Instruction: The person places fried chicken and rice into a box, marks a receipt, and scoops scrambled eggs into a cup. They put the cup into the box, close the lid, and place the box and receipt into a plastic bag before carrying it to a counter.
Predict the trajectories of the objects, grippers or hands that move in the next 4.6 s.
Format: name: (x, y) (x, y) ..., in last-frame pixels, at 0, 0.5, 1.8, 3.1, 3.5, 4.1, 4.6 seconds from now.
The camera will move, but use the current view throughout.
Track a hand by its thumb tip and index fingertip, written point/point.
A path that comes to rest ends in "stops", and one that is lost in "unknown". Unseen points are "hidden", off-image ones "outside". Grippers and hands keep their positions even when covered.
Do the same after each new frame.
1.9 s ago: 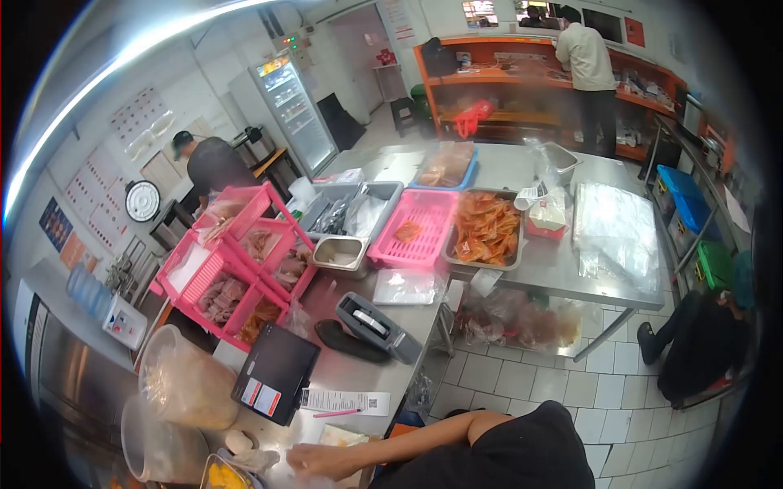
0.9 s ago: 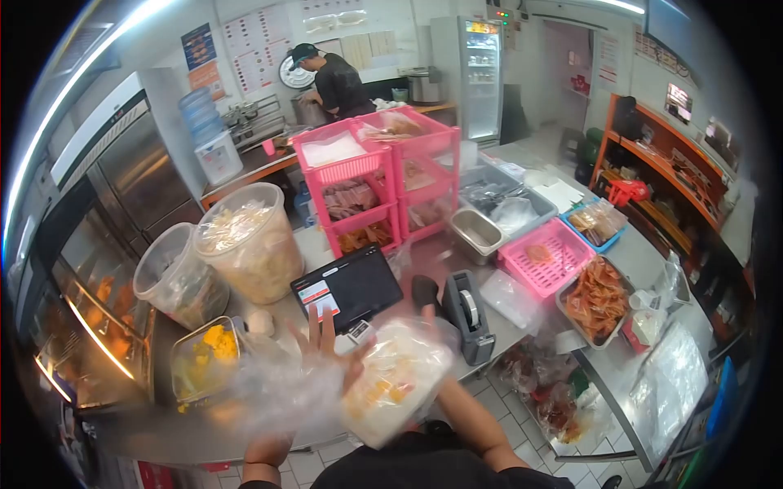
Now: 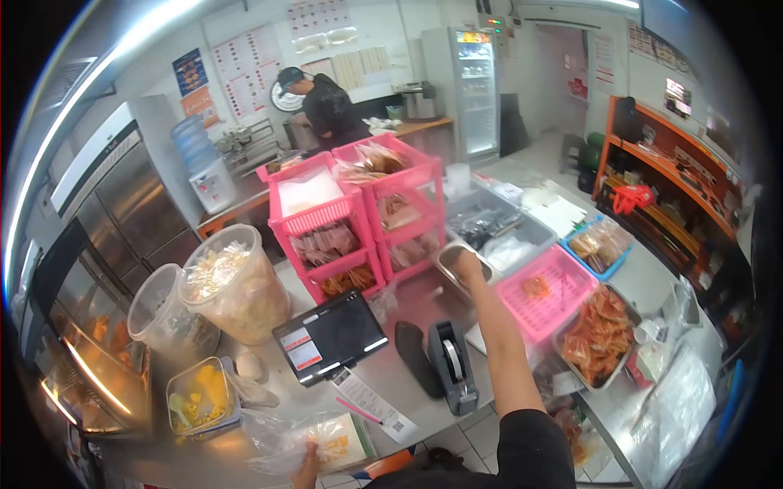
white and yellow food box in clear plastic bag: (334, 444) (332, 444) (321, 440) (314, 442) (317, 441) stops
left hand: (318, 449)/(310, 444) (322, 446)/(312, 441) (342, 464)/(335, 451) (313, 466)/(317, 448) (332, 464)/(320, 451) (338, 466)/(335, 462) (286, 443)/(285, 438)
right hand: (455, 262)/(458, 260) (453, 256)/(461, 254) (328, 452)/(335, 451) (329, 450)/(327, 446) (335, 451)/(329, 448) (324, 457)/(325, 454) (322, 488)/outside

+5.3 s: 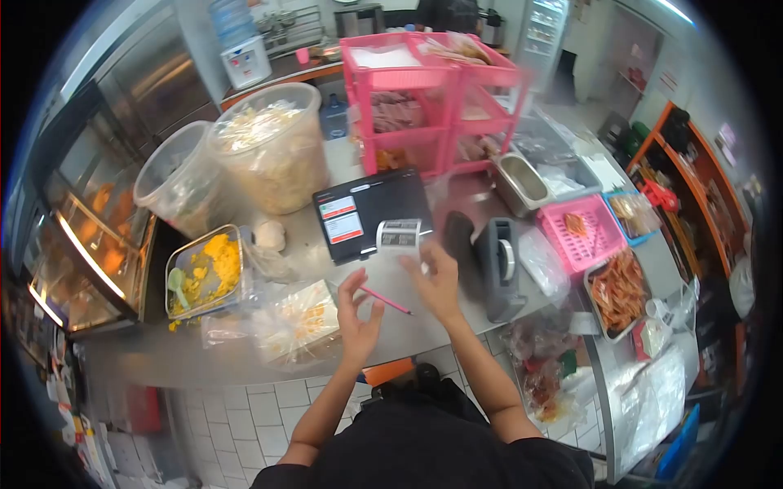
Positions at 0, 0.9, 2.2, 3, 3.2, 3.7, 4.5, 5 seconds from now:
white and yellow food box in clear plastic bag: (300, 320) (300, 320) (300, 320) (305, 316) (297, 322) (325, 332) (527, 447) (575, 474)
printed paper receipt: (399, 237) (495, 335) (513, 357) (295, 359) (302, 359) (307, 358) (529, 456) (562, 485)
left hand: (382, 299)/(365, 279) (515, 326)/(515, 320) (511, 319)/(516, 324) (266, 360)/(269, 363) (275, 357)/(274, 361) (268, 349)/(271, 349) (336, 239)/(321, 240) (612, 421)/(614, 412)
right hand: (404, 260)/(411, 257) (535, 313)/(533, 321) (518, 381)/(519, 384) (320, 329)/(331, 324) (329, 332)/(337, 311) (310, 345)/(305, 327) (578, 452)/(569, 452) outside

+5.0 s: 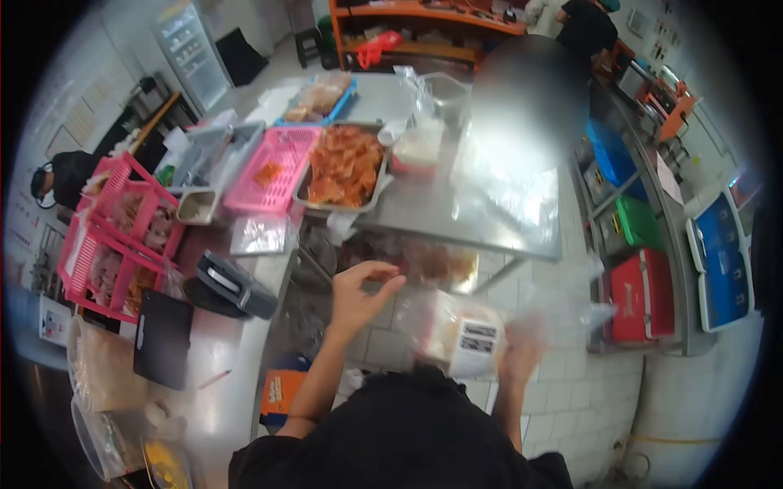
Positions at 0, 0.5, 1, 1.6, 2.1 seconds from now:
white and yellow food box in clear plastic bag: (461, 333) (562, 373) (610, 267) (587, 155) (565, 83)
printed paper receipt: (475, 345) (574, 372) (596, 241) (589, 150) (564, 78)
red and white food box in clear plastic bag: (417, 149) (417, 149) (399, 140) (516, 102) (500, 37)
left hand: (400, 279)/(392, 270) (418, 122)/(385, 106) (377, 114)/(371, 119) (518, 59)/(514, 68) (497, 21)/(499, 27)
right hand: (533, 318)/(529, 317) (603, 369)/(601, 367) (641, 276)/(641, 278) (608, 152)/(606, 156) (578, 78)/(576, 80)

